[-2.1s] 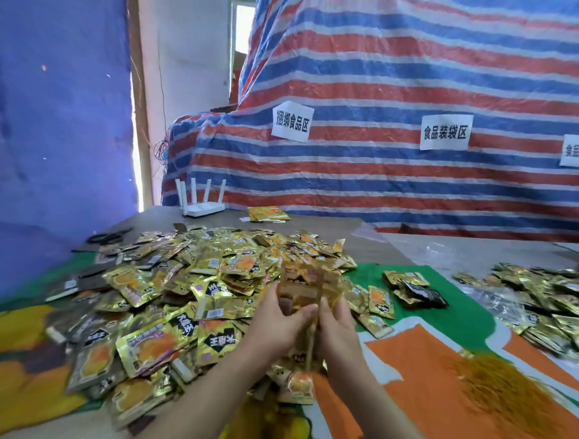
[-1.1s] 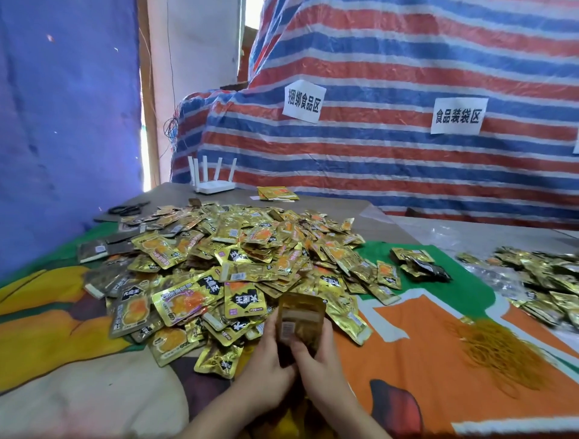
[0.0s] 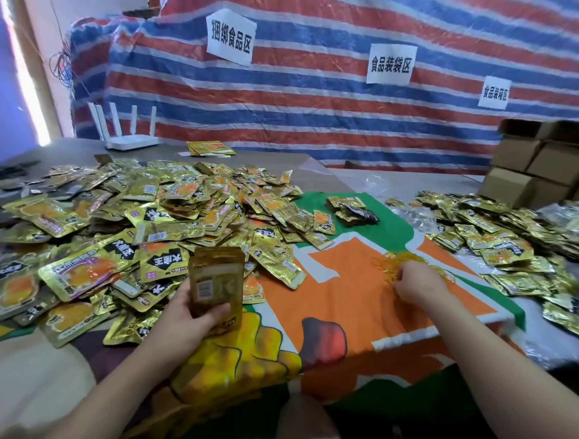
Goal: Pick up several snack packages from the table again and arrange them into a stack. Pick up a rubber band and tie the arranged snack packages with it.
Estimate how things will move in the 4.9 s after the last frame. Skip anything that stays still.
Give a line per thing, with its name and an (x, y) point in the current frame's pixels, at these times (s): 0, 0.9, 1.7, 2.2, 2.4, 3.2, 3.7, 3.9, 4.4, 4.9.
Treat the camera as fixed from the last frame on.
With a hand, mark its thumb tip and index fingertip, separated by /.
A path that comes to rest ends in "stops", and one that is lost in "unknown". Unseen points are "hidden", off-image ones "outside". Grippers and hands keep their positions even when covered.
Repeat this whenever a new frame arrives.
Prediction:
stack of gold snack packets: (217, 288) (217, 287) (221, 288) (203, 286) (184, 274) (203, 284) (211, 282) (242, 268) (318, 223) (318, 193)
yellow rubber band: hidden (361, 252) (218, 236) (208, 253) (204, 259) (217, 290) hidden hidden hidden hidden
left hand: (228, 308)/(216, 284) (231, 305)/(216, 279) (230, 312)/(221, 281) (219, 297)/(211, 275) (205, 285)/(196, 270) (220, 295)/(206, 277) (228, 290)/(215, 273) (251, 279)/(246, 263) (270, 250)/(269, 251) (318, 229)/(311, 224)
right hand: (402, 282)/(402, 284) (362, 242)/(361, 246) (211, 247)/(234, 234) (199, 287)/(207, 253) (199, 258)/(214, 240) (246, 269)/(240, 272) (217, 286)/(221, 272) (245, 271)/(246, 264) (317, 226)/(314, 233) (319, 193)/(315, 196)

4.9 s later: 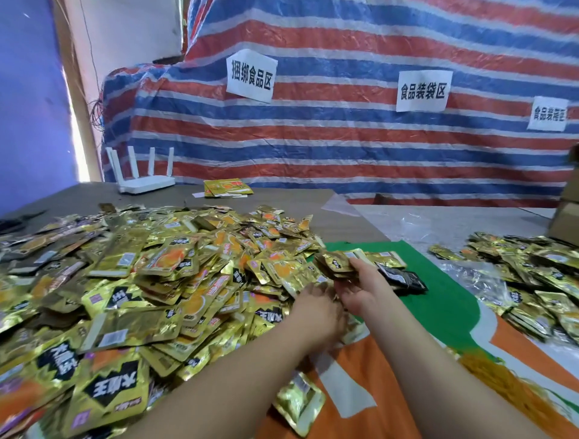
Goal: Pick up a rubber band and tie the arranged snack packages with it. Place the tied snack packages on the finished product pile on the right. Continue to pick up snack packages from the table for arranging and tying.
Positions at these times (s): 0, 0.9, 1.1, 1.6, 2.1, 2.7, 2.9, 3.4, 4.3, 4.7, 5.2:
stack of gold snack packets: hidden hidden hidden hidden hidden (161, 308) (146, 310) (154, 321) (140, 288) (168, 250) (186, 244)
left hand: (342, 311)/(334, 298) (317, 308)/(310, 290) (308, 311)/(305, 294) (247, 314)/(263, 306) (195, 335)/(215, 323) (156, 314)/(146, 310) (140, 320)/(138, 308) (147, 334)/(149, 325) (139, 300)/(140, 289) (178, 250)/(162, 234) (180, 251)/(168, 222)
right hand: (343, 258)/(338, 263) (337, 275)/(337, 273) (342, 282)/(341, 279) (316, 310)/(309, 299) (309, 330)/(329, 322) (305, 360)/(331, 349) (317, 342)/(332, 331) (255, 305)/(278, 289) (297, 290)/(303, 282) (275, 271)/(282, 264) (278, 266)/(283, 256)

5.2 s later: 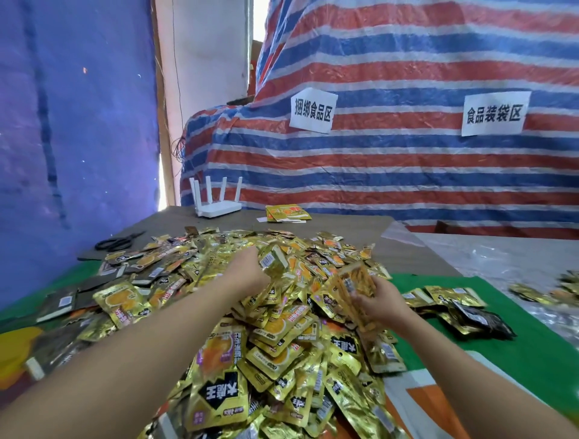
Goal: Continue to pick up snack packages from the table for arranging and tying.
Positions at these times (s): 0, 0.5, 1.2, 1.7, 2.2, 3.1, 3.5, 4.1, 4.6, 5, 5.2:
stack of gold snack packets: (269, 270) (285, 310) outside outside outside outside outside outside outside outside outside
yellow rubber band: hidden hidden hidden hidden hidden hidden (523, 416) outside outside outside outside
left hand: (265, 276)/(253, 249) (285, 314)/(290, 303) outside/(258, 420) outside outside outside outside outside outside outside outside
right hand: (351, 296)/(354, 286) (311, 307)/(309, 299) outside outside outside (522, 416)/(525, 420) (529, 397)/(526, 408) (455, 421)/(456, 410) outside/(393, 438) outside outside/(266, 436)

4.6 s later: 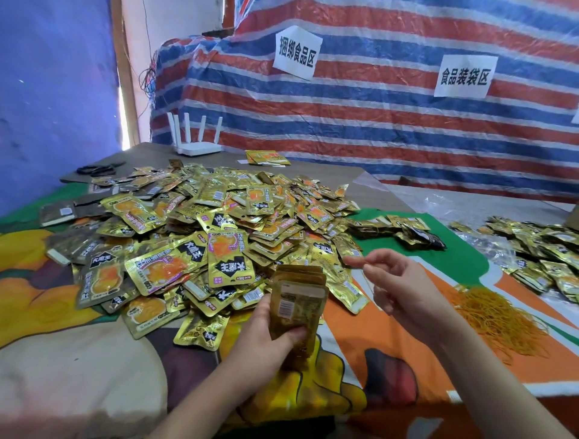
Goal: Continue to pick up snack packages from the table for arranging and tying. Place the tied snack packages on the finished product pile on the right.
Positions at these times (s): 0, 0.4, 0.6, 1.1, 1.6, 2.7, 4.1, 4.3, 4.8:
stack of gold snack packets: (298, 310) (300, 316) (290, 308) (276, 296) (288, 304) (356, 267) (382, 238) stops
yellow rubber band: (359, 270) (305, 283) (278, 290) (287, 307) (299, 309) hidden hidden hidden hidden
left hand: (303, 327)/(293, 301) (300, 329)/(293, 305) (294, 320)/(287, 298) (282, 307)/(274, 291) (297, 320)/(283, 297) (340, 258)/(326, 246) (289, 260)/(287, 245) (273, 262)/(272, 252) (245, 269)/(239, 262)
right hand: (363, 269)/(363, 267) (267, 304)/(270, 274) (274, 303)/(278, 273) (297, 304)/(306, 291) (313, 308)/(313, 300) (361, 263)/(360, 265) (379, 251)/(378, 260) (348, 259)/(348, 269) (308, 302)/(315, 312)

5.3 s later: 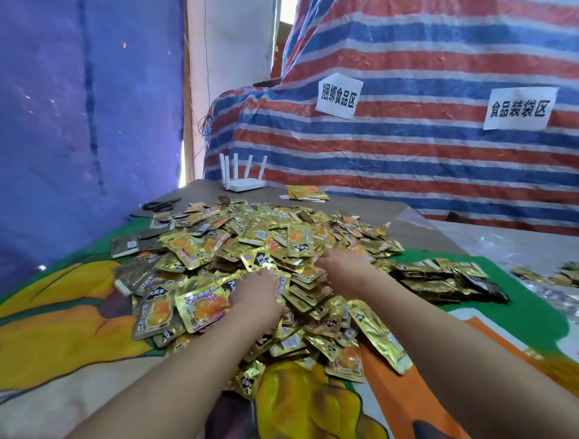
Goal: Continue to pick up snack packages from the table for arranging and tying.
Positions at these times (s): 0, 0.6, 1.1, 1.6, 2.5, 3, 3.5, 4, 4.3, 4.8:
stack of gold snack packets: hidden (257, 286) (230, 293) (220, 303) (246, 288) (268, 303) (242, 298) (235, 303) (245, 313) (314, 330)
left hand: (290, 308)/(260, 277) (259, 302)/(242, 273) (236, 296)/(221, 280) (225, 309)/(217, 287) (260, 282)/(256, 279) (273, 295)/(258, 283) (253, 290)/(232, 271) (248, 292)/(224, 275) (264, 304)/(247, 286) (320, 325)/(300, 300)
right hand: (334, 273)/(314, 261) (332, 286)/(315, 266) (355, 259)/(348, 257) (314, 257)/(327, 246) (350, 257)/(345, 254) (322, 290)/(321, 286) (320, 300)/(323, 298) (318, 300)/(321, 298) (331, 308)/(326, 291) (343, 312)/(332, 296)

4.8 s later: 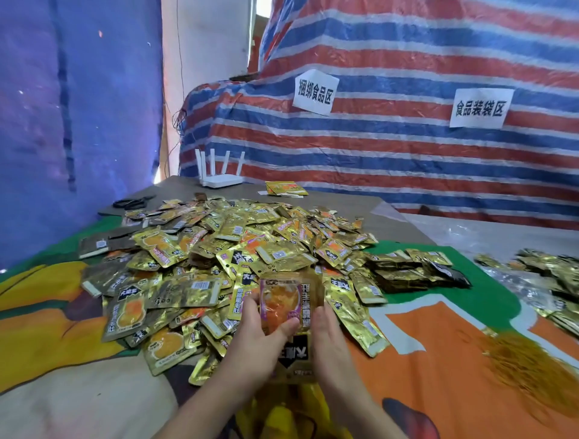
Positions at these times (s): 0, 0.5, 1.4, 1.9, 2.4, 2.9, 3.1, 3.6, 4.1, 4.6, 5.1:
stack of gold snack packets: (289, 321) (304, 341) (300, 342) (294, 349) (294, 350) (294, 350) (303, 353) (313, 350) (278, 324) (299, 321) (288, 339)
yellow rubber band: hidden hidden hidden hidden (407, 315) (356, 310) (342, 299) (303, 325) (283, 327) (286, 337) (288, 347)
left hand: (295, 316)/(276, 293) (309, 360)/(288, 312) (302, 374)/(294, 335) (302, 374)/(285, 331) (304, 374)/(284, 329) (303, 372)/(287, 332) (309, 375)/(296, 332) (313, 376)/(310, 341) (290, 341)/(278, 316) (291, 363)/(284, 349) (298, 357)/(280, 332)
right hand: (317, 302)/(307, 288) (294, 350)/(301, 327) (294, 358)/(298, 329) (466, 332)/(471, 338) (413, 310)/(410, 314) (356, 318)/(361, 306) (338, 300)/(346, 297) (301, 360)/(304, 321) (287, 323)/(301, 298) (265, 367)/(258, 364) (321, 328)/(324, 318)

